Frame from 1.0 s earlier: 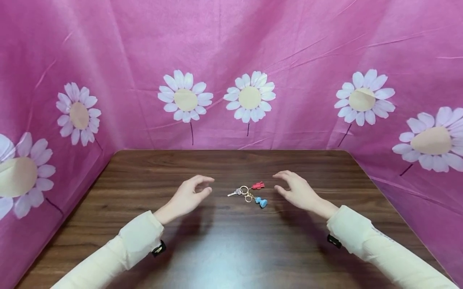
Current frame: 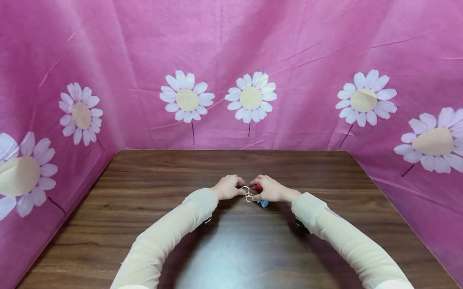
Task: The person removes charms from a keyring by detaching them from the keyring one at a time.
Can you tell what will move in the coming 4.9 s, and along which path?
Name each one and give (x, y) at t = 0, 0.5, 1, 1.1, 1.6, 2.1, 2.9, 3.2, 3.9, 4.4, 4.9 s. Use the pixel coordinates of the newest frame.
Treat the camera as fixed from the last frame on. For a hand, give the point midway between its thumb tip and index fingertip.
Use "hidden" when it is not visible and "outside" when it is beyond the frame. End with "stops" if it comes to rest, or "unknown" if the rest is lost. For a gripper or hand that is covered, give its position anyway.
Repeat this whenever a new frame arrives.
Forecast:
gold keyring with key and blue charm: (248, 195) (250, 196) (251, 195) (251, 195) (251, 188) (250, 177) (249, 181) (247, 182) (247, 183) (247, 183) (249, 186)
red charm: (258, 187) (259, 190) (260, 190) (260, 190) (259, 184) (262, 170) (261, 175) stops
left hand: (249, 189) (252, 193) (252, 192) (251, 191) (250, 184) (250, 174) (250, 179) stops
right hand: (255, 194) (260, 198) (261, 196) (260, 195) (258, 188) (255, 174) (256, 179) (253, 180) (252, 180) (252, 179) (254, 183)

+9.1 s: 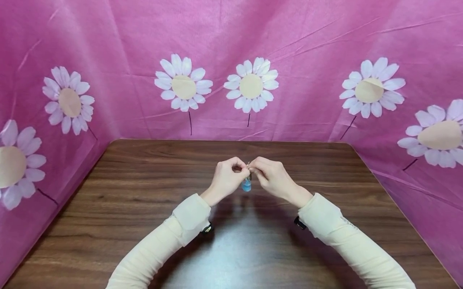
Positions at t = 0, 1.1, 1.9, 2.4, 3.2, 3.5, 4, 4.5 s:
gold keyring with key and blue charm: (247, 177) (243, 183) (239, 174) (241, 170) (240, 178) (240, 177) (240, 173) (242, 172)
left hand: (250, 171) (251, 172) (240, 167) (241, 162) (247, 168) (246, 167) (244, 163) (244, 161)

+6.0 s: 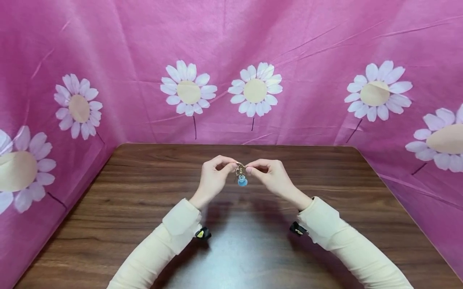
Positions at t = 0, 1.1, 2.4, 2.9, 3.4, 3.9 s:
right hand: (251, 170) (264, 178) (264, 165) (266, 168) (266, 163) (269, 155)

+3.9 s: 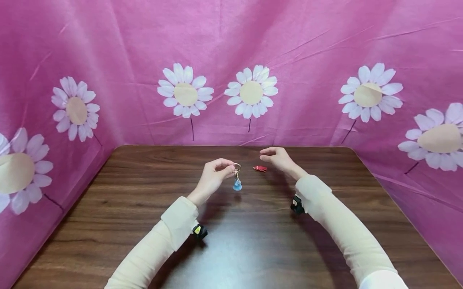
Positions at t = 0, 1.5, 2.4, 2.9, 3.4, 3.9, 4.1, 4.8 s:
gold keyring with key and blue charm: (237, 176) (240, 182) (239, 175) (240, 175) (244, 178) (247, 176) (248, 177) (243, 174)
left hand: (239, 168) (241, 170) (239, 165) (241, 166) (244, 170) (248, 172) stops
right hand: (265, 156) (244, 182) (246, 176) (248, 176) (248, 175) (249, 172) (250, 173) (250, 177)

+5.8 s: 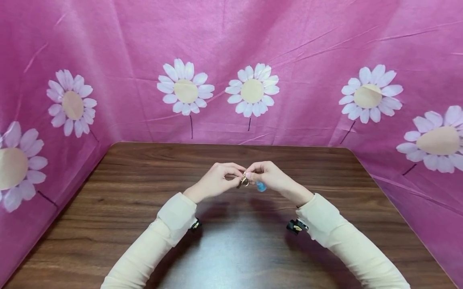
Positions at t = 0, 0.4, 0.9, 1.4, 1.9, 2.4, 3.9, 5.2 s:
left hand: (248, 180) (249, 179) (247, 177) (249, 177) (248, 174) (248, 173) (248, 169) (247, 168)

